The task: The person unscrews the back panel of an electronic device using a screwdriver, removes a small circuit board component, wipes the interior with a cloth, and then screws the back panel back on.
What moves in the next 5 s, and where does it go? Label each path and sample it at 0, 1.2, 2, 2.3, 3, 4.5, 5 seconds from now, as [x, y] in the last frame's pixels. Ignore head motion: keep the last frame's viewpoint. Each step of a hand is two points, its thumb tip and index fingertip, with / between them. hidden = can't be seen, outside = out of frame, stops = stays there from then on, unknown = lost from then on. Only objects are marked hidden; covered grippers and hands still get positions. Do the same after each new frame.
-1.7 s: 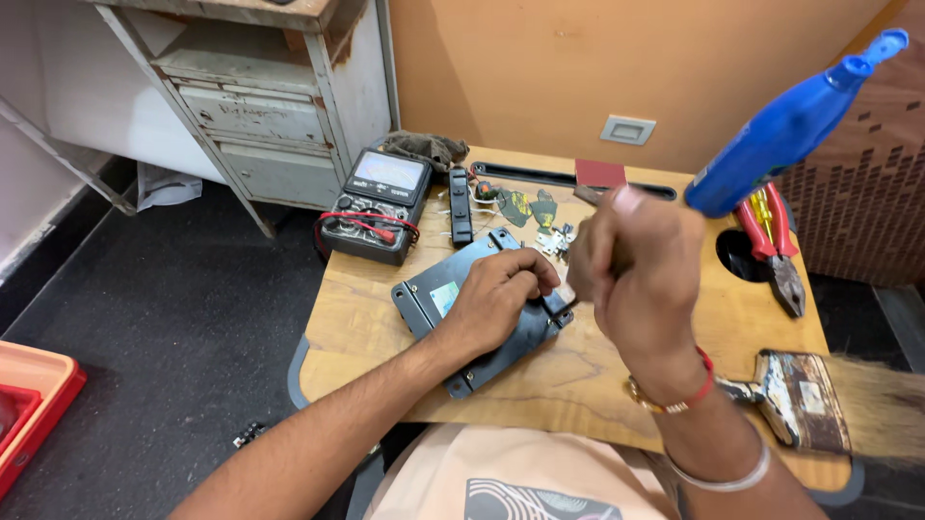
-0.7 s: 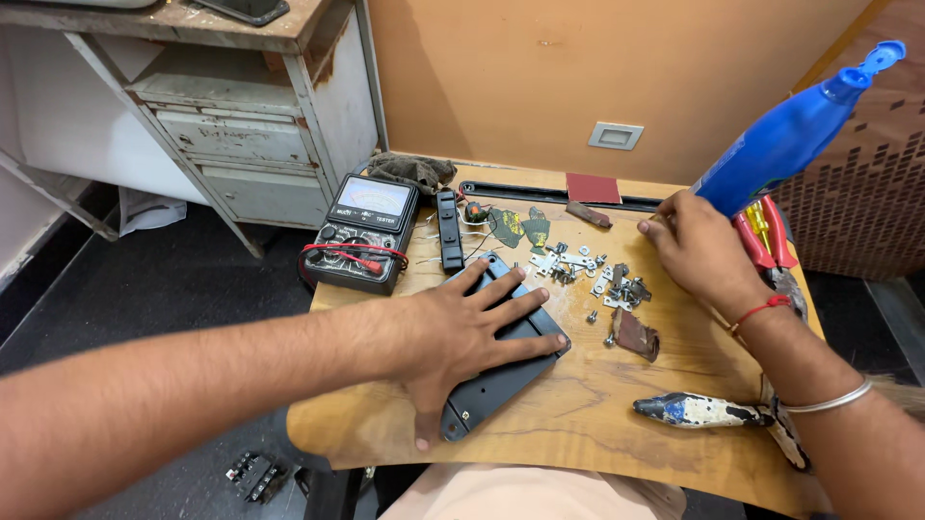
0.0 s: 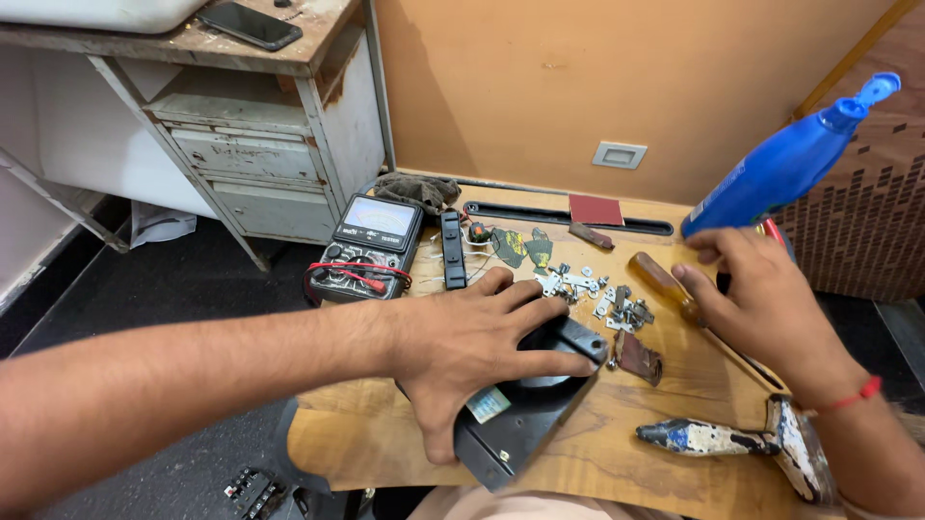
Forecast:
black device with metal back plate: [513, 393] [426, 390] [436, 395] [435, 419] [431, 388] stops
dark grey cloth: [416, 189] [460, 357] [486, 350] [385, 342] [824, 418] [779, 341] [761, 337]
green and blue sticker label: [488, 404] [415, 410] [417, 412] [422, 414] hidden [417, 402] [417, 402]
crumpled brown sandpaper piece: [637, 358] [637, 358] [637, 358] [637, 358] [637, 358] [716, 270] [674, 258]
left hand: [434, 450]/[588, 369] [455, 429]/[389, 327] [388, 382]/[374, 344] [390, 392]/[377, 366] [520, 368]/[527, 348] [562, 309]/[560, 283] [546, 299]/[556, 278]
right hand: [681, 272]/[696, 242] [498, 367]/[502, 322] [530, 350]/[537, 323] [436, 353]/[410, 315] [853, 379]/[826, 369] [724, 282]/[711, 290] [724, 303]/[729, 286]

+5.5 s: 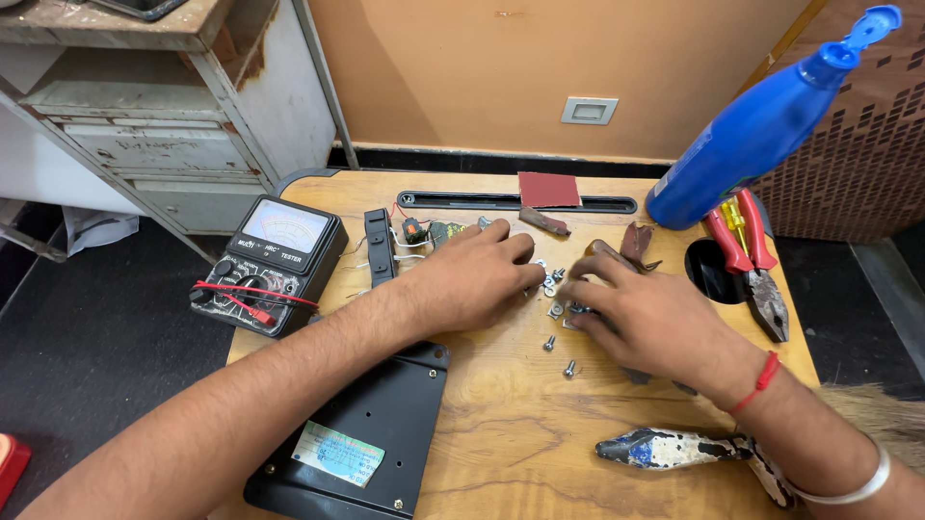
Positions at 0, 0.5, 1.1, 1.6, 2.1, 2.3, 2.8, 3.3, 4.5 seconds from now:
dark grey cloth: [639, 373] hidden hidden hidden hidden hidden [636, 320] hidden [531, 293]
bunch of small metal contacts and screws: [541, 280] hidden hidden hidden [511, 281] [513, 275] [518, 279] [503, 278] [481, 290]
left hand: [516, 300]/[528, 281] [538, 302]/[547, 285] [532, 303]/[548, 290] [515, 302]/[519, 288] [489, 298]/[497, 283] [490, 307]/[496, 287] [510, 347]/[511, 293] [470, 310]/[475, 275] [459, 318]/[454, 303]
right hand: [579, 322]/[563, 291] [581, 331]/[562, 304] [582, 334]/[565, 316] [586, 382]/[578, 364] [553, 450]/[557, 432] [585, 292]/[580, 279] [593, 245]/[602, 244] [575, 362]/[564, 337] [549, 292]/[521, 261]

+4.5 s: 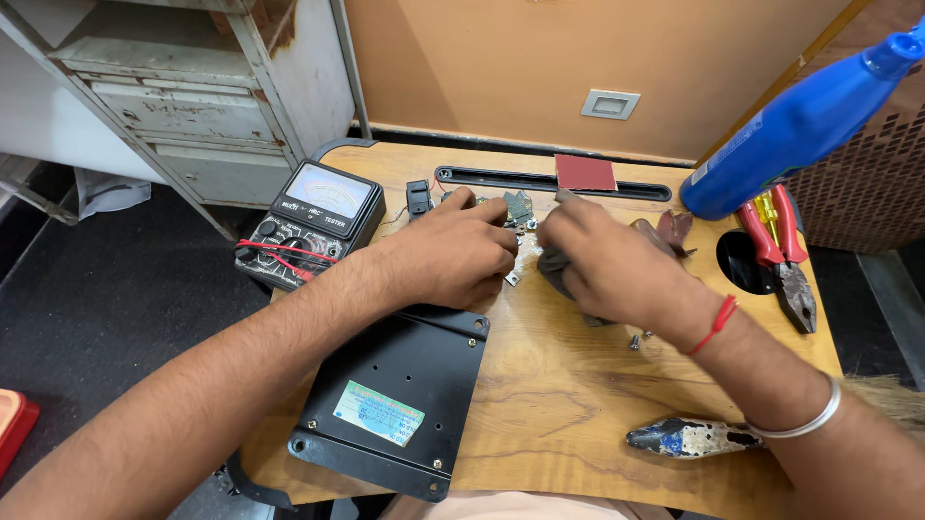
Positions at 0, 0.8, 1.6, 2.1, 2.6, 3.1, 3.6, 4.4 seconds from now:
black device with metal back plate: [395, 397] [395, 397] [395, 397] [395, 397] [395, 397] [395, 397] [381, 388] [445, 401]
dark grey cloth: [561, 272] [567, 300] [580, 305] [551, 322] [544, 305] [768, 329] [660, 318] [541, 393]
green and blue sticker label: [379, 413] [379, 413] [379, 413] [379, 413] [379, 413] [379, 413] [358, 417] [460, 431]
bunch of small metal contacts and screws: [513, 266] [509, 270] hidden hidden hidden [457, 292] stops
left hand: [490, 292]/[485, 278] [490, 285]/[485, 275] [538, 274]/[539, 267] [534, 269]/[529, 261] [529, 268]/[529, 263] [520, 326]/[556, 210] [357, 420]/[299, 312] [394, 400]/[374, 372]
right hand: [579, 271]/[553, 240] [587, 309]/[547, 286] [602, 293]/[578, 263] [583, 372]/[537, 336] [572, 343]/[531, 314] [776, 307]/[751, 284] [674, 297]/[645, 280] [556, 377]/[552, 355]

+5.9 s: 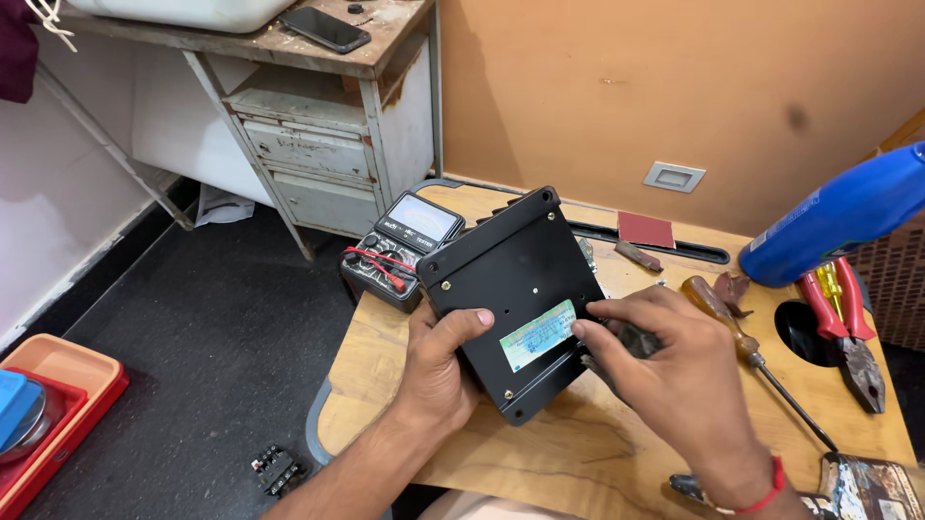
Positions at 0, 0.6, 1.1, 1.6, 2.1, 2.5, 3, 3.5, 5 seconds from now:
black device with metal back plate: [516, 303] [509, 293] [510, 298] [508, 298] [502, 296] [510, 303] [513, 305] [513, 307] [494, 322]
dark grey cloth: [624, 347] [598, 340] [582, 342] [581, 348] [586, 345] [586, 374] [599, 366] [616, 365] [627, 421]
green and blue sticker label: [539, 335] [533, 323] [533, 330] [530, 332] [525, 329] [532, 336] [533, 337] [537, 339] [534, 367]
left hand: [480, 316]/[496, 282] [479, 310]/[485, 282] [484, 319]/[494, 289] [478, 316]/[489, 289] [469, 316]/[487, 278] [478, 316]/[494, 289] [474, 318]/[502, 287] [476, 321]/[502, 294] [456, 327]/[471, 301]
right hand: [583, 331]/[595, 309] [577, 312]/[585, 308] [566, 313]/[579, 309] [570, 317]/[580, 315] [547, 328]/[584, 315] [559, 328]/[575, 321] [561, 327]/[577, 322] [572, 328]/[588, 340] [580, 376]/[599, 391]

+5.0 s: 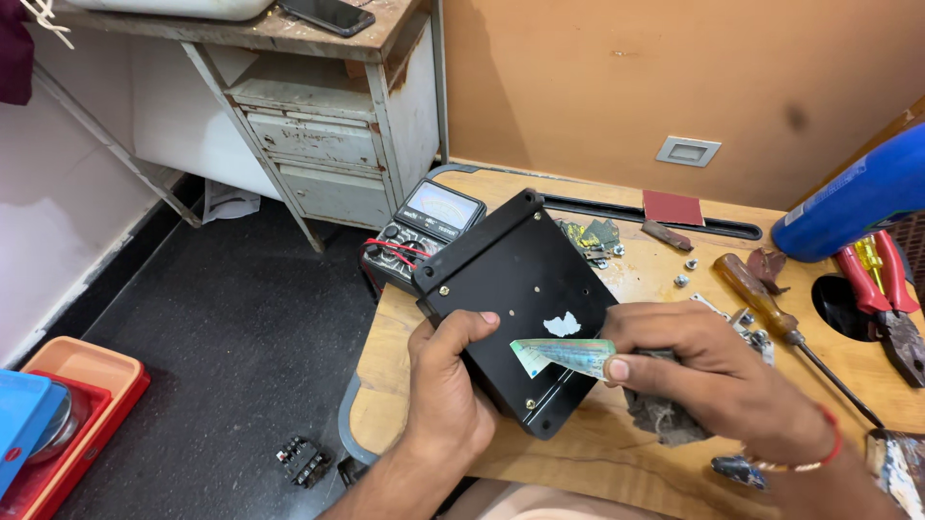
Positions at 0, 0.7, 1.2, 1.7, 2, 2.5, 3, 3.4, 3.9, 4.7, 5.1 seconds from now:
black device with metal back plate: [520, 311] [482, 288] [507, 388] [514, 395] [511, 403] stops
dark grey cloth: [665, 409] [679, 412] [688, 414] [644, 437] [613, 430] [651, 402] [689, 339] [677, 336] [688, 351] [706, 354] [697, 363]
green and blue sticker label: [564, 355] [603, 465] [650, 311] [622, 335] [610, 343] [591, 320] [593, 333] [587, 331] [598, 302] [621, 323] [624, 327]
left hand: [482, 318]/[495, 290] [476, 292]/[477, 278] [466, 360]/[495, 347] [488, 351]/[448, 362] [559, 340]/[558, 339] [589, 313]/[577, 329] [593, 325]/[573, 338] [584, 319]/[574, 334] [574, 293]/[567, 308] [602, 314]/[595, 318] [599, 318]/[593, 320]
right hand: [614, 364]/[633, 379] [651, 482]/[668, 452] [687, 339]/[662, 350] [630, 384]/[608, 368] [603, 388]/[592, 369] [617, 367]/[614, 351] [629, 319]/[623, 289] [636, 302]/[632, 303] [657, 292]/[643, 298] [660, 332]/[658, 300] [668, 316]/[659, 314]

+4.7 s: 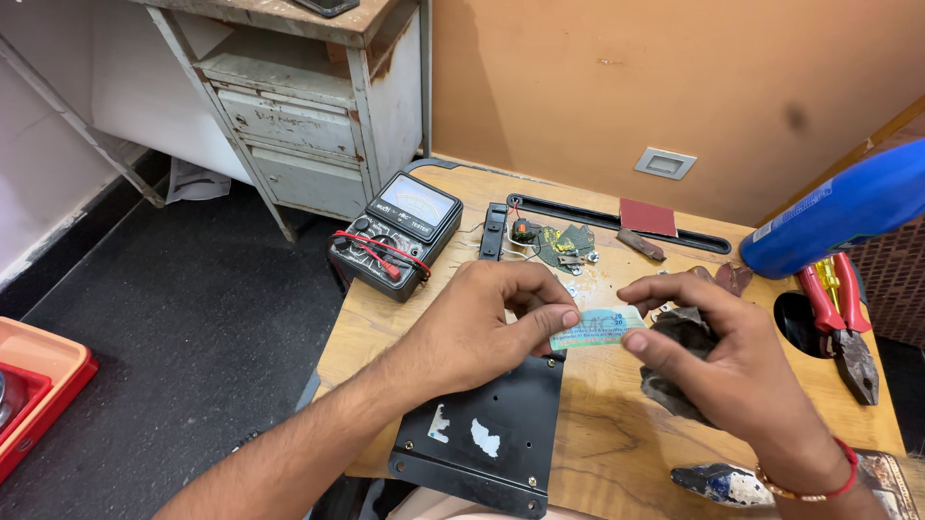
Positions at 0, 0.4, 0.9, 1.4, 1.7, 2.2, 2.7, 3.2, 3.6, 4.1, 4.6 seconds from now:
dark grey cloth: [676, 361] [667, 370] [678, 387] [684, 374] [718, 370] [709, 368] [477, 386] [499, 399] [506, 380] [566, 382] [523, 409]
green and blue sticker label: [596, 326] [598, 331] [600, 336] [592, 331] [586, 328] [573, 322] [560, 314] [546, 317] stops
left hand: [576, 316]/[569, 321] [573, 320]/[568, 323] [576, 324]/[574, 325] [566, 323]/[560, 323] [563, 320]/[555, 320] [543, 312]/[542, 315] [534, 308]/[531, 311] [524, 312]/[523, 314] stops
right hand: [633, 337]/[633, 306] [641, 322]/[633, 320] [651, 324]/[632, 328] [648, 315]/[631, 308] [683, 330]/[682, 314] [749, 300]/[721, 318] [452, 473]/[458, 431] [524, 471]/[487, 431] [523, 458]/[489, 410] [597, 453]/[549, 411] [560, 487]/[517, 454]

